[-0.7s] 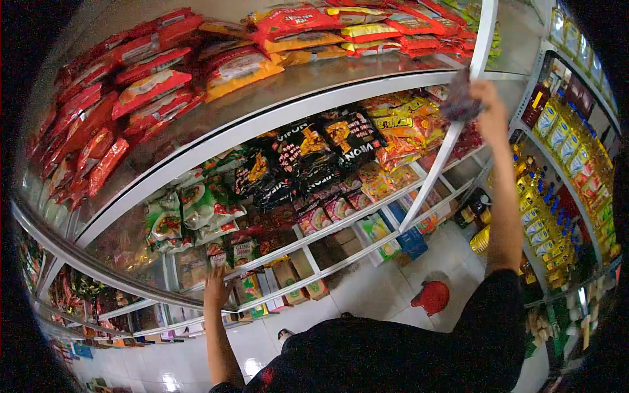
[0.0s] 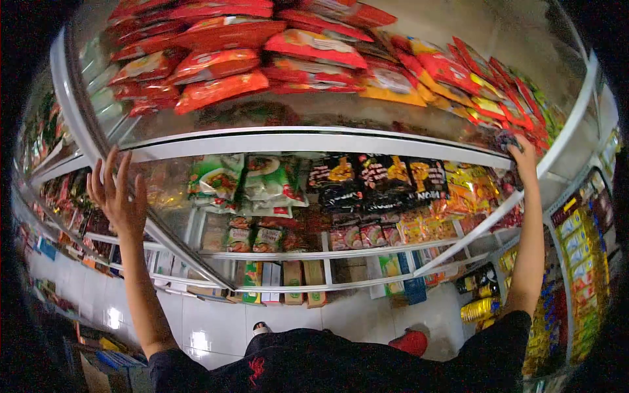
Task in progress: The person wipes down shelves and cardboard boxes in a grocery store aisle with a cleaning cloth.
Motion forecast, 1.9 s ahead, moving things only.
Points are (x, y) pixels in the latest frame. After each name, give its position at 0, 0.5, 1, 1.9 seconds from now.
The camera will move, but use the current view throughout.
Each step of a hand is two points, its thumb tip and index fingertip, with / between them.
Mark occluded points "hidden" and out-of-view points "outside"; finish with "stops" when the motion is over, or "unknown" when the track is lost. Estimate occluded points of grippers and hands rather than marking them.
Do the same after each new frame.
dark cleaning cloth: (508, 143) (412, 116) (229, 112) (136, 116)
left hand: (136, 173)/(125, 153) (125, 169)/(111, 146) (126, 172)/(109, 149) (129, 172)/(99, 152)
right hand: (509, 147)/(512, 135) (413, 125)/(417, 110) (228, 119)/(238, 102) (128, 128)/(135, 113)

